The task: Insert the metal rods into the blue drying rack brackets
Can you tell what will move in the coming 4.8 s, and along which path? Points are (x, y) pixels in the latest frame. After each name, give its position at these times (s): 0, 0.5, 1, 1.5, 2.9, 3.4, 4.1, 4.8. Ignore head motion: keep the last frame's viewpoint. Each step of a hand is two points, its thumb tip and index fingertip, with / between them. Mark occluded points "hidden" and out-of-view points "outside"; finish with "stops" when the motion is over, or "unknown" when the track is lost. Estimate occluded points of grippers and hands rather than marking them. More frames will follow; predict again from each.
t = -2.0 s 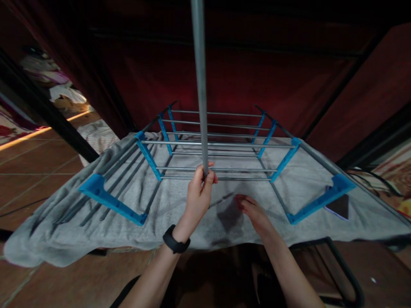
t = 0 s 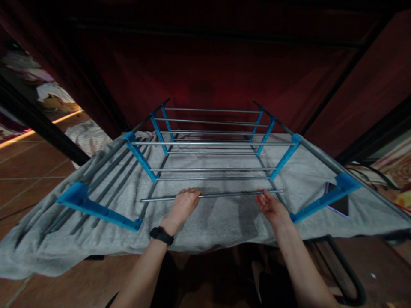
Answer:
left hand: (197, 198)/(203, 197) (192, 200)/(198, 197) (193, 201)/(199, 199) (196, 202)/(202, 200) (180, 199)/(186, 198) (171, 196)/(173, 195) (166, 196)/(163, 194) (158, 197)/(160, 196)
right hand: (262, 192)/(264, 192) (264, 194)/(266, 192) (267, 194)/(269, 192) (269, 194)/(271, 194) (274, 195)/(276, 195) (276, 194)/(278, 197) (274, 196)/(276, 193) (277, 194)/(278, 195)

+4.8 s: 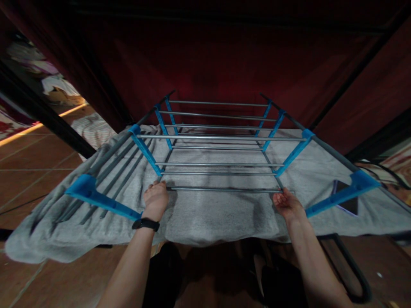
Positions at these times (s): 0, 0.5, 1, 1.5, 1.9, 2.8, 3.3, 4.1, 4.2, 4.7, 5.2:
right hand: (283, 191)/(284, 191) (281, 191)/(283, 189) (284, 192)/(285, 191) (282, 192)/(285, 190) (281, 190)/(282, 188) (268, 191)/(270, 188) (267, 191)/(268, 187) stops

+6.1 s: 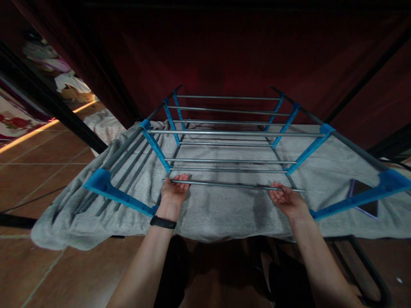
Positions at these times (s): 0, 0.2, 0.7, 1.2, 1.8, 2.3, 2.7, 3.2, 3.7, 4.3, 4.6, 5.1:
long silver metal rod: (233, 186) (233, 185) (232, 185) (230, 185) (224, 186) (224, 186) (226, 185) (225, 182) (226, 174) (226, 178) stops
left hand: (168, 181)/(177, 176) (162, 181)/(171, 176) (160, 181)/(169, 174) (160, 181)/(165, 177) (157, 180)/(162, 177) (155, 180)/(161, 176) (157, 177)/(162, 175) (186, 172)/(186, 173) (211, 175)/(210, 176) (210, 186)/(211, 178) (209, 187)/(211, 177) (207, 188)/(207, 174)
right hand: (279, 188)/(280, 184) (279, 189)/(280, 184) (279, 189)/(280, 184) (278, 189)/(279, 184) (287, 193)/(288, 188) stops

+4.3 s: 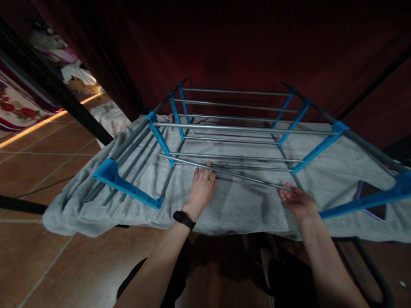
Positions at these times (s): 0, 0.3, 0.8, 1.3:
left hand: (214, 181)/(215, 173) (213, 182)/(215, 172) (211, 183)/(211, 169) (208, 173)/(207, 169)

